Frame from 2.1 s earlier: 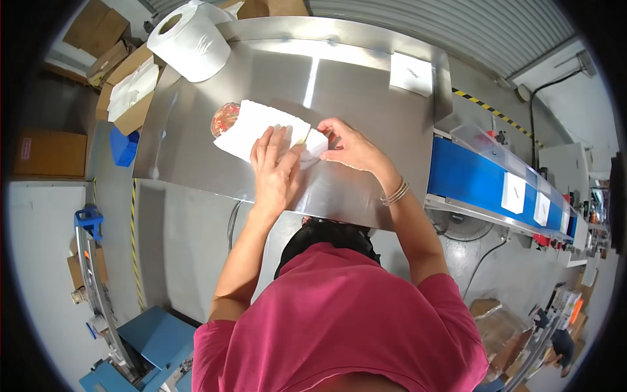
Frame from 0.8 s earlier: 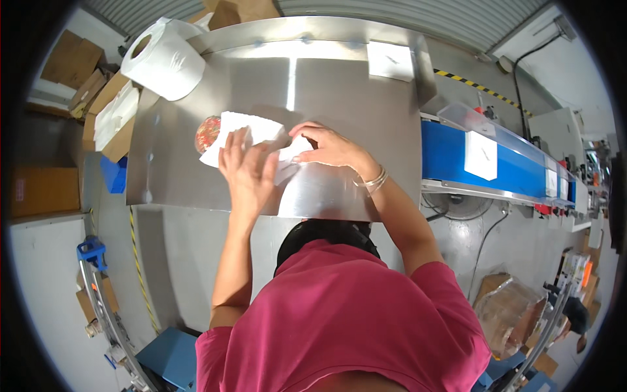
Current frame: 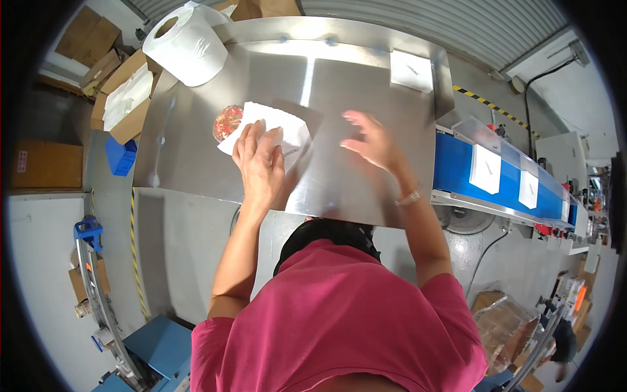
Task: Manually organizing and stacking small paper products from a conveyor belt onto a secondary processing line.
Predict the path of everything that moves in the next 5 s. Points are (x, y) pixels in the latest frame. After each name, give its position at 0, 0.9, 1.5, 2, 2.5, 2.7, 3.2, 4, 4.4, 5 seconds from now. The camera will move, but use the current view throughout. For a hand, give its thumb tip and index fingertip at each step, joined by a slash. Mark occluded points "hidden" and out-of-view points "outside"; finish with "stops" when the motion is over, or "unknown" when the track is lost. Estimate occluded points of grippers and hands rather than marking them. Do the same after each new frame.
white napkin stack: (269, 133) (277, 120) (252, 124) (290, 120) (301, 122) (278, 110) (294, 91) (519, 190) (536, 194) (526, 195)
small white napkin bundle: hidden (436, 154) (535, 188) (535, 188) (535, 188) (535, 188) (535, 188) hidden hidden hidden
small white napkin bundle: hidden hidden (288, 134) (373, 137) (455, 155) (465, 159) (572, 205) stops
small white napkin bundle: hidden hidden hidden hidden hidden hidden (293, 131) (502, 176) (560, 204) (560, 204)
left hand: (275, 151)/(280, 136) (264, 148)/(268, 130) (274, 147)/(277, 134) (257, 143)/(253, 123) (252, 142)/(254, 125) (260, 143)/(263, 129) (274, 142)/(259, 111) (369, 184)/(367, 164) (377, 185)/(384, 166) (374, 178)/(363, 156)
right hand: (349, 141)/(353, 115) (445, 158)/(449, 146) (296, 142)/(293, 120) (381, 142)/(379, 129) (466, 148)/(476, 146) (472, 145)/(487, 137) (294, 141)/(291, 122) (505, 164)/(515, 168) (434, 172)/(442, 153) (435, 163)/(435, 163)

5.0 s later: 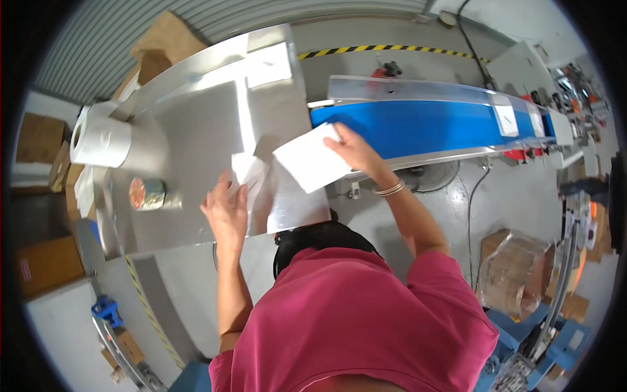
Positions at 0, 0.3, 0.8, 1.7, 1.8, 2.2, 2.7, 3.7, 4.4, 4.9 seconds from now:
white napkin stack: (249, 176) (287, 166) (443, 150) (539, 155) (539, 155) (539, 155) (539, 155) hidden hidden hidden
small white napkin bundle: (313, 158) (429, 121) (552, 144) (552, 144) (552, 144) (552, 144) hidden hidden hidden hidden
left hand: (246, 189)/(228, 173) (247, 184)/(242, 168) (331, 162)/(331, 150) (317, 176)/(316, 171) (317, 176)/(316, 171) (324, 176)/(329, 168) (331, 168)/(336, 157) (382, 372)/(389, 373) (380, 368)/(389, 366) (389, 379)/(399, 375)
right hand: (323, 142)/(327, 141) (436, 110)/(443, 115) (347, 167)/(344, 139) (415, 199)/(425, 195) (397, 209)/(407, 204) (329, 258)/(331, 258) (301, 297)/(302, 293) (267, 332)/(266, 329) (311, 362)/(311, 358) (312, 370)/(313, 367)

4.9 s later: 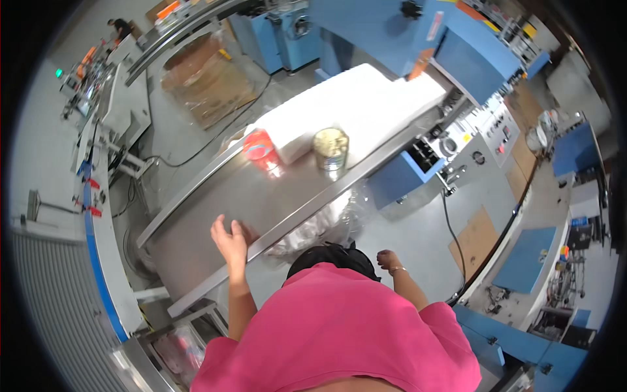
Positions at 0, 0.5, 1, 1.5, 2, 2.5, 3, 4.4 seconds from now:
left hand: (235, 224)/(223, 216) (251, 144)/(242, 143) (256, 151)/(245, 150) (229, 165)/(224, 163) (305, 162)/(301, 152) (338, 163)/(313, 136) (330, 179)/(303, 151) (305, 192)/(302, 187)
right hand: (376, 257)/(375, 256) (389, 243)/(388, 243) (387, 234)/(385, 235) (395, 238)/(394, 240) (372, 215)/(368, 213) (354, 182)/(344, 171) (356, 178)/(349, 166) (367, 210)/(365, 205)

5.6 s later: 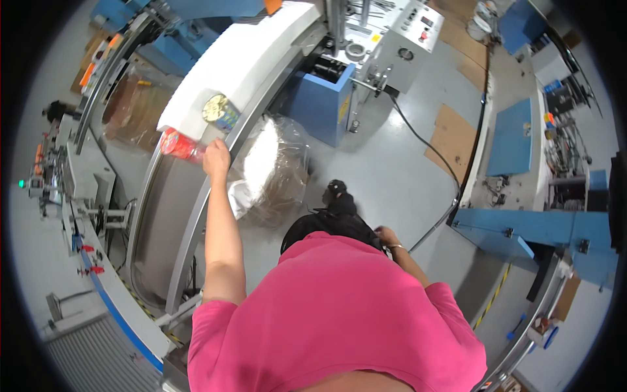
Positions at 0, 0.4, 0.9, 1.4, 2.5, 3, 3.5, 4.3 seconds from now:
left hand: (216, 139)/(217, 146) (215, 143)/(216, 151) (210, 156)/(213, 167) (209, 166)/(210, 178) (214, 166)/(215, 175) (212, 159)/(212, 167) (210, 159)/(210, 167) (211, 146)/(212, 159)
right hand: (369, 231)/(371, 233) (384, 221)/(385, 223) (369, 145)/(368, 147) (376, 159)/(377, 163) (364, 151)/(367, 155) (363, 160)/(364, 161) (347, 165)/(349, 164) (352, 179)/(352, 176)

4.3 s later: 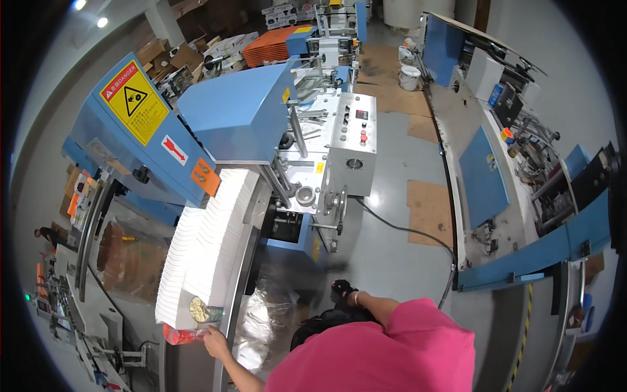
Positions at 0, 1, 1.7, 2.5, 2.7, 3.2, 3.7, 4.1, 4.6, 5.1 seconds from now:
left hand: (208, 325)/(213, 333) (207, 323)/(211, 331) (208, 320)/(211, 329) (207, 322)/(211, 330) (207, 323)/(210, 330) (207, 323)/(210, 331) (207, 322)/(209, 329) (214, 327)/(216, 332) (213, 325)/(215, 327) (219, 314)/(208, 317)
right hand: (346, 302)/(346, 298) (356, 311)/(357, 310) (362, 313)/(365, 311) (364, 312)/(366, 312) (365, 314)/(366, 313) (366, 313)/(368, 314) (365, 312)/(368, 313) (370, 312)/(370, 311) (385, 307)/(385, 304) (403, 311)/(403, 309)

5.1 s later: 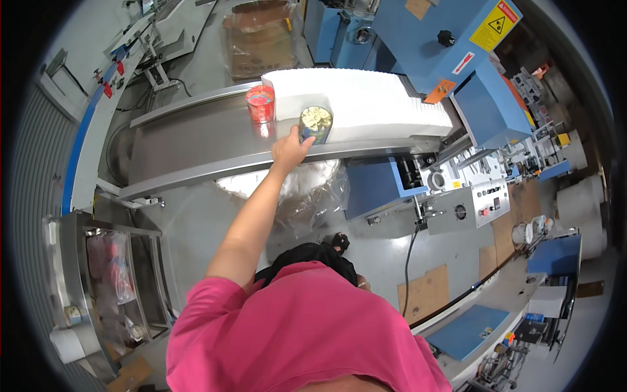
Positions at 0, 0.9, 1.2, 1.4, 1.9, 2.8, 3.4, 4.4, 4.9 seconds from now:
red can: (261, 104) (261, 104) (261, 104) (261, 104) (265, 104) (251, 151) stops
long row of white napkins: (335, 86) (335, 86) (335, 86) (335, 86) (335, 86) (336, 91) (333, 97) stops
left hand: (309, 140)/(296, 130) (303, 148)/(293, 136) (301, 153)/(293, 140) (301, 155)/(295, 143) (261, 98)/(261, 91) (274, 87)/(282, 102) (279, 91)/(266, 100) (281, 90)/(271, 97) (284, 90)/(267, 99)
right hand: (348, 311)/(349, 309) (334, 241)/(334, 239) (331, 230)/(331, 226) (335, 239)/(336, 236) (311, 256)/(309, 255) (370, 142)/(367, 140) (389, 86)/(394, 87) (396, 86)/(397, 87) (384, 89)/(392, 97)

